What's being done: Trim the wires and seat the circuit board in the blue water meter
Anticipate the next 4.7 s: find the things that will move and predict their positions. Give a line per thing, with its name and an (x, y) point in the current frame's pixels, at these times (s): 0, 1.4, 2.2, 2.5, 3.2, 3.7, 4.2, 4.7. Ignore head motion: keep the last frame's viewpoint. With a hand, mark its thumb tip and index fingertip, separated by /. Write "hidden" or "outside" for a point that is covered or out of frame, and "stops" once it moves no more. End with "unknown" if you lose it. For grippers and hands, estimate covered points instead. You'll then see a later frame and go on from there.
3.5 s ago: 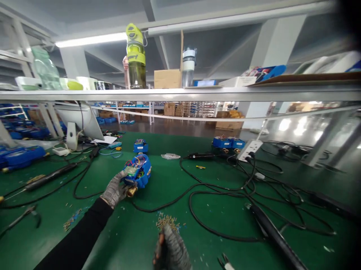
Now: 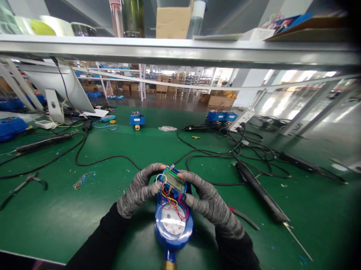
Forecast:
LCD circuit board in blue tray: (174, 181) (183, 173) (179, 176) (177, 176) (178, 175) (175, 177) (177, 178) (178, 179)
left hand: (162, 185)/(164, 168) (163, 183)/(167, 182) (161, 176)/(169, 175) (169, 186)/(175, 182) (154, 172)/(167, 178) (168, 185)/(169, 173) (166, 189)/(167, 178) (168, 190)/(168, 180)
right hand: (185, 196)/(181, 177) (186, 187)/(195, 166) (183, 191)/(192, 171) (182, 190)/(191, 171) (183, 188)/(192, 172) (183, 188)/(191, 172) (188, 188)/(191, 172) (194, 187)/(193, 168)

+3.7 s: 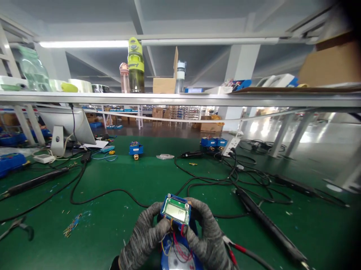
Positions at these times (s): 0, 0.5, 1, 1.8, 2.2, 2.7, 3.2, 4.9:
left hand: (170, 220)/(170, 206) (169, 225)/(169, 212) (170, 226)/(170, 214) (165, 222)/(163, 209) (172, 224)/(178, 210) (168, 219)/(175, 204) (169, 221)/(173, 208) (170, 233)/(167, 202)
right hand: (185, 223)/(191, 203) (189, 221)/(191, 203) (195, 220)/(192, 199) (186, 225)/(190, 201) (187, 223)/(193, 198) (186, 222)/(191, 196) (185, 219)/(189, 199) unknown

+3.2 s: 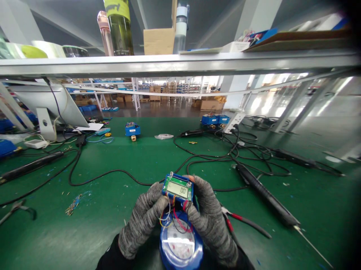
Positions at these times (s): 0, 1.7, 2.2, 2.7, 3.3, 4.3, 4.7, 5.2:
LCD circuit board in blue tray: (178, 188) (175, 195) (175, 197) (179, 194) (178, 194) (175, 195) stops
left hand: (168, 201)/(172, 188) (169, 215)/(166, 182) (169, 220)/(166, 183) (169, 217)/(166, 183) (170, 209)/(165, 183) (173, 213)/(164, 182) (172, 210)/(162, 181) (172, 209)/(163, 181)

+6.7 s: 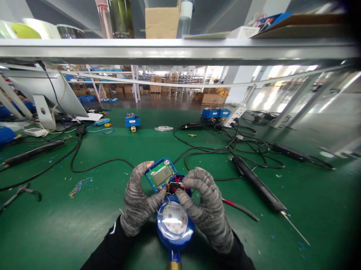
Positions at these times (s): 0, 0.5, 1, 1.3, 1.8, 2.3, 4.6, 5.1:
LCD circuit board in blue tray: (161, 175) (167, 179) (166, 180) (168, 180) (165, 179) stops
red-handled wire cutters: (228, 204) (228, 204) (228, 204) (228, 204) (228, 204) (227, 210) hidden (187, 185)
left hand: (163, 184)/(151, 166) (167, 190)/(157, 169) (166, 191)/(158, 169) (169, 192)/(160, 169) (166, 192)/(157, 167) (166, 187)/(158, 166) stops
right hand: (179, 189)/(182, 185) (178, 194)/(177, 195) (180, 187)/(180, 191) (183, 185)/(184, 190) (207, 204)/(212, 185) (238, 224)/(232, 206) unknown

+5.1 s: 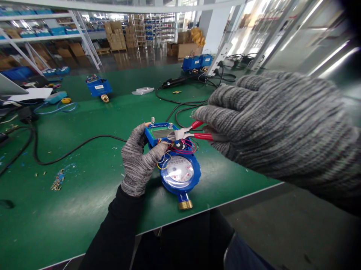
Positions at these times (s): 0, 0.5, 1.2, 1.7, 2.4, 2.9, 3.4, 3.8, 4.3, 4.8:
red-handled wire cutters: (195, 132) (213, 109) (205, 131) (198, 131) (197, 132) (199, 136) (219, 118) (200, 130) stops
right hand: (212, 121)/(204, 118) (214, 111)/(210, 105) (215, 130)/(208, 110) (215, 119)/(203, 112) (217, 122)/(205, 116) (208, 135)/(205, 123) (220, 121)/(217, 111) (214, 123)/(207, 110) (214, 118)/(206, 111) (217, 110)/(201, 112)

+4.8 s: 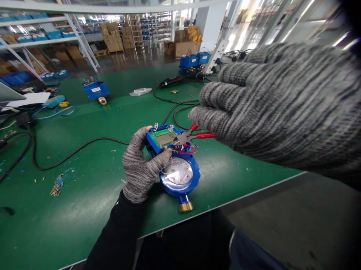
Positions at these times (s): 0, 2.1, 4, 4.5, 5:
LCD circuit board in blue tray: (164, 138) (167, 140) (171, 141) (172, 141) (168, 139)
red-handled wire cutters: (195, 134) hidden hidden hidden (201, 138)
left hand: (170, 151)/(151, 128) (174, 155)/(155, 128) (178, 159)/(159, 129) (178, 159)/(161, 129) (173, 155)/(153, 128)

